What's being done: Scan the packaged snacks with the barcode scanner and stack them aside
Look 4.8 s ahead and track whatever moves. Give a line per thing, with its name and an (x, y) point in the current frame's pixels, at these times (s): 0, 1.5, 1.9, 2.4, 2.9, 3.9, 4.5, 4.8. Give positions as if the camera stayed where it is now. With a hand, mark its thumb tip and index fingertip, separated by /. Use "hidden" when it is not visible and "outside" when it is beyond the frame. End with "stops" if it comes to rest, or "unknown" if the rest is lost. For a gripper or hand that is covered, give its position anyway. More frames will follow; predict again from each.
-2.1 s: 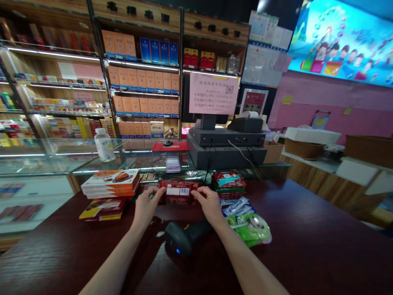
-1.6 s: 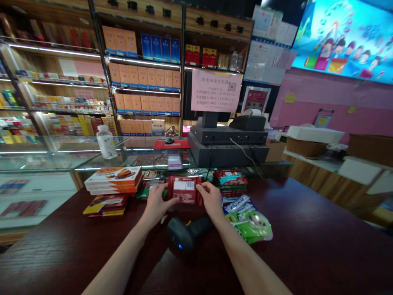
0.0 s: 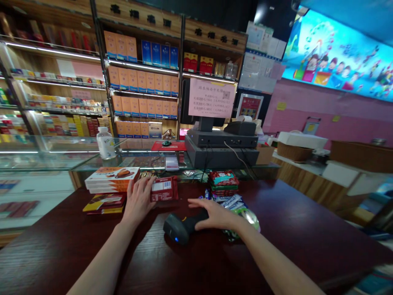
red and teal snack packet: (162, 189) (156, 187) (156, 188) (161, 188) (168, 191) (173, 189) (160, 186) (152, 188)
black handheld barcode scanner: (184, 227) (183, 200) (181, 223) (184, 227) stops
left hand: (152, 197)/(155, 177) (148, 195)/(149, 177) (149, 195)/(150, 176) (152, 195)/(153, 176) (156, 199)/(161, 178) (159, 189)/(158, 180) (142, 187)/(145, 187) (135, 190)/(138, 192)
right hand: (196, 227)/(187, 200) (190, 213)/(184, 185) (191, 232)/(180, 203) (196, 232)/(182, 206) (183, 192)/(182, 186) (188, 187)/(187, 187) (181, 190)/(174, 183) (169, 189)/(164, 185)

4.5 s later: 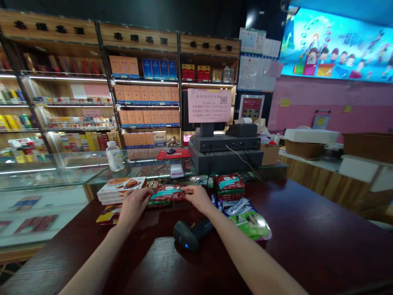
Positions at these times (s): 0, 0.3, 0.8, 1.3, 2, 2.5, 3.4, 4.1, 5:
red and teal snack packet: (228, 181) (228, 181) (228, 181) (228, 181) (228, 181) (228, 181) (228, 181) (229, 181) (213, 185)
left hand: (149, 196)/(152, 196) (143, 199)/(146, 201) (144, 196)/(147, 198) (150, 202)/(153, 198) (150, 201)/(153, 198) (157, 199)/(160, 197) (205, 190)/(208, 185) (216, 184)/(219, 179) unknown
right hand: (186, 197)/(179, 190) (175, 196)/(170, 193) (169, 204)/(167, 194) (169, 203)/(167, 192) (169, 204)/(168, 190) (181, 201)/(177, 190) (227, 187)/(222, 180) (241, 182)/(236, 177) (228, 197)/(221, 181)

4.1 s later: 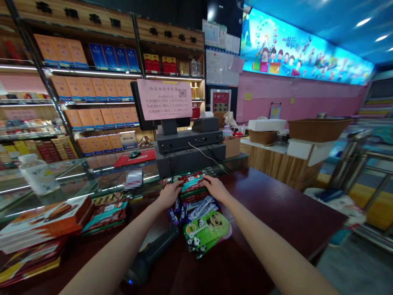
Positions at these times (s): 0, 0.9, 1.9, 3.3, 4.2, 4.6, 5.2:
red and teal snack packet: (192, 182) (172, 192) (129, 213) (125, 218) (124, 222) (121, 224) (110, 227)
right hand: (204, 181)/(200, 176) (189, 201)/(182, 184) (154, 216)/(143, 203) (142, 212)/(145, 215) (141, 212)/(144, 214) (140, 215)/(140, 214) (147, 216)/(146, 205)

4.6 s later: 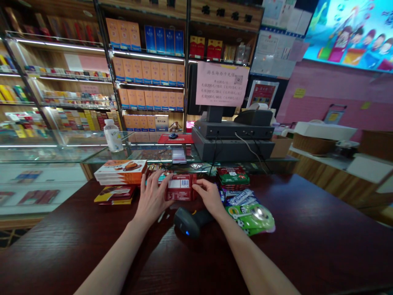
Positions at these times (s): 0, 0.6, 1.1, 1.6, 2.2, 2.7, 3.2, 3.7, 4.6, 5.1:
red and teal snack packet: (179, 188) (171, 187) (167, 187) (165, 187) (163, 185) (161, 184) (161, 183) (161, 184) (171, 187) (175, 187)
black handheld barcode scanner: (193, 222) (193, 222) (193, 222) (193, 221) (191, 208) (190, 197) (191, 197) (191, 212) (194, 218) (194, 218)
left hand: (173, 196)/(172, 174) (165, 196)/(166, 176) (159, 194)/(160, 176) (157, 195)/(159, 175) (155, 193)/(156, 174) (154, 193)/(154, 174) (153, 193)/(154, 173) (154, 193)/(155, 173) (163, 194)/(164, 175) (167, 197)/(165, 174)
right hand: (193, 185)/(191, 185) (197, 188)/(195, 179) (209, 200)/(202, 188) (208, 229)/(195, 204) (205, 215)/(192, 195) (203, 207)/(190, 183) (203, 207)/(192, 180) (203, 220)/(191, 190) (195, 190)/(193, 181) (190, 188)/(192, 189)

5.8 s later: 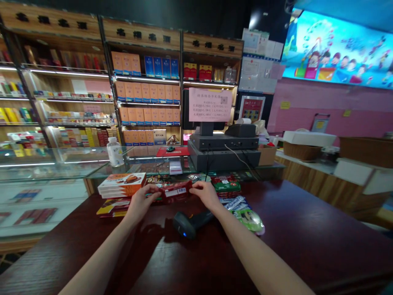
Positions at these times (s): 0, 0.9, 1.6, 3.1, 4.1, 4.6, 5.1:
red and teal snack packet: (175, 192) (164, 191) (159, 189) (160, 186) (155, 187) stops
left hand: (160, 193)/(159, 192) (147, 194)/(151, 196) (142, 191)/(151, 191) (149, 191)/(153, 190) (193, 187)/(198, 184) (214, 189)/(216, 180) (221, 189)/(218, 181)
right hand: (190, 190)/(190, 190) (175, 199)/(176, 185) (167, 198)/(169, 187) (165, 195)/(167, 183) (213, 189)/(210, 180) (232, 187)/(229, 179) (233, 187)/(232, 179)

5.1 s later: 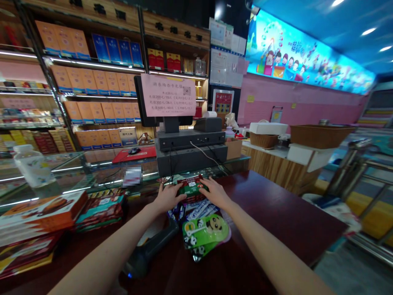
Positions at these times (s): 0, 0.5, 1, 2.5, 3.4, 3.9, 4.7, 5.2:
red and green snack packet: (192, 187) (193, 189) (178, 191) (124, 213) (126, 211) (125, 214) (121, 213) (115, 216)
left hand: (185, 195)/(184, 185) (187, 198)/(184, 190) (167, 207)/(171, 198) (90, 232)/(100, 220) (96, 222)/(98, 222) (98, 222)/(97, 207) (111, 235)/(96, 203) (102, 234)/(96, 205)
right hand: (200, 189)/(199, 180) (204, 196)/(199, 183) (198, 202)/(186, 185) (148, 211)/(134, 204) (141, 208)/(143, 209) (142, 207)/(141, 196) (134, 226)/(130, 201) (126, 230)/(117, 206)

